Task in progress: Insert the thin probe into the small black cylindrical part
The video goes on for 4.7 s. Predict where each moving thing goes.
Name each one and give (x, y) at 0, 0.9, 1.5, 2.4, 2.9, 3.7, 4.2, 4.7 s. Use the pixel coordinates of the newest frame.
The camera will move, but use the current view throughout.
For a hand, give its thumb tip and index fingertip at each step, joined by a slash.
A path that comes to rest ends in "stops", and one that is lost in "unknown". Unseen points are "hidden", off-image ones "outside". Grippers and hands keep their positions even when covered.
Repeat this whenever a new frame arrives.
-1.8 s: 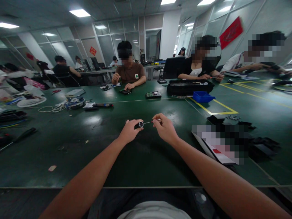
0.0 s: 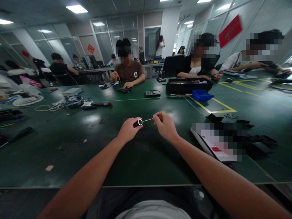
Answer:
small black cylindrical part with silver rim: (138, 123) (138, 123) (139, 123) (139, 124) (138, 123) (142, 123) (156, 125) (134, 114)
thin metal probe with red handle: (152, 119) (152, 118) (153, 118) (153, 120) (152, 119) (159, 109) (160, 109) (157, 110)
left hand: (142, 126)/(142, 119) (142, 126)/(143, 120) (143, 127)/(144, 119) (142, 127)/(143, 120) (142, 126)/(142, 119) (144, 126)/(145, 120) (160, 128)/(160, 126) (138, 116)/(139, 118)
right hand: (154, 115)/(154, 119) (155, 114)/(154, 115) (157, 112)/(156, 115) (155, 115)/(152, 114) (157, 113)/(156, 116) (164, 108)/(162, 107) (164, 108)/(162, 107) (163, 109)/(160, 109)

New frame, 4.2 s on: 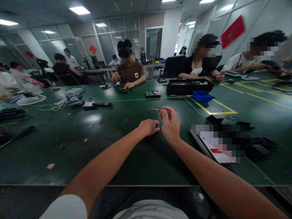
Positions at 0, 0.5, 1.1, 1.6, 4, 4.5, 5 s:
small black cylindrical part with silver rim: (155, 126) (134, 115) (68, 127) (50, 134) hidden (116, 118) (136, 124)
thin metal probe with red handle: (159, 110) (157, 111) (156, 112) (155, 113) (153, 115) (148, 122) (150, 119)
left hand: (159, 129)/(159, 126) (137, 116)/(139, 118) (72, 121)/(73, 120) (50, 131)/(49, 130) unknown
right hand: (163, 109)/(161, 108) (162, 110)/(159, 110) (162, 111)/(159, 111) (161, 111)/(159, 111) (158, 113)/(156, 113) (152, 116)/(150, 120) (155, 115)/(152, 116)

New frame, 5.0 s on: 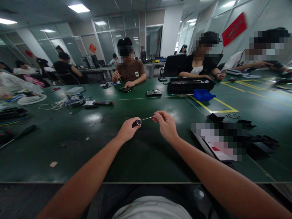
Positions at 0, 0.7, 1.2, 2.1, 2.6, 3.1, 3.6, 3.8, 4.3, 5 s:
right hand: (156, 113)/(154, 114) (152, 118)/(151, 119) (153, 117)/(151, 116) (159, 111)/(157, 115) (155, 113)/(154, 117) (153, 114)/(153, 118) (155, 115)/(152, 115) (156, 114)/(152, 115) (160, 113)/(158, 116) (155, 113)/(154, 116)

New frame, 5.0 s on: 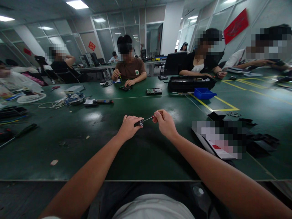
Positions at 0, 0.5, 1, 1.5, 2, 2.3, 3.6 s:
small black cylindrical part with silver rim: (139, 123) (139, 124) (140, 124) (135, 119) (138, 127) (138, 128) (119, 119)
left hand: (141, 126)/(144, 120) (141, 126)/(143, 120) (141, 127)/(144, 121) (138, 122)/(138, 115) (142, 129)/(144, 127) (144, 129)/(145, 125) (122, 110)/(123, 112)

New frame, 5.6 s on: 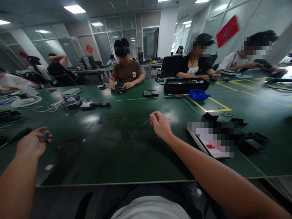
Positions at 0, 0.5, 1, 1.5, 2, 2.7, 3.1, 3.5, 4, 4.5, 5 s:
small black cylindrical part with silver rim: hidden (40, 137) (85, 128) (124, 119) (134, 122) (136, 124) stops
right hand: (151, 114)/(150, 118) (151, 114)/(150, 118) (151, 114)/(149, 118) (147, 115)/(152, 121) (151, 114)/(150, 115) (150, 115)/(150, 118) (151, 115)/(148, 116) (151, 116)/(150, 114) (157, 111)/(155, 115) (153, 113)/(152, 115) (157, 111)/(155, 114)

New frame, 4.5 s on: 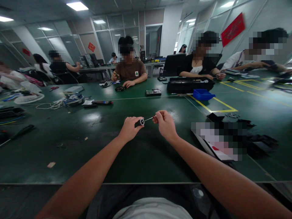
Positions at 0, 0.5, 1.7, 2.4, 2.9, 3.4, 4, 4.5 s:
small black cylindrical part with silver rim: (140, 122) (140, 123) (134, 125) (130, 121) (120, 118) (96, 118) (53, 130) (45, 134)
left hand: (143, 126)/(144, 119) (143, 127)/(144, 120) (140, 127)/(139, 125) (136, 123)/(135, 121) (123, 112)/(123, 113) (98, 114)/(98, 112) (56, 129)/(57, 124) (50, 130)/(50, 127)
right hand: (157, 112)/(156, 114) (161, 110)/(159, 113) (163, 110)/(160, 112) (162, 110)/(160, 112) (162, 110)/(159, 112) stops

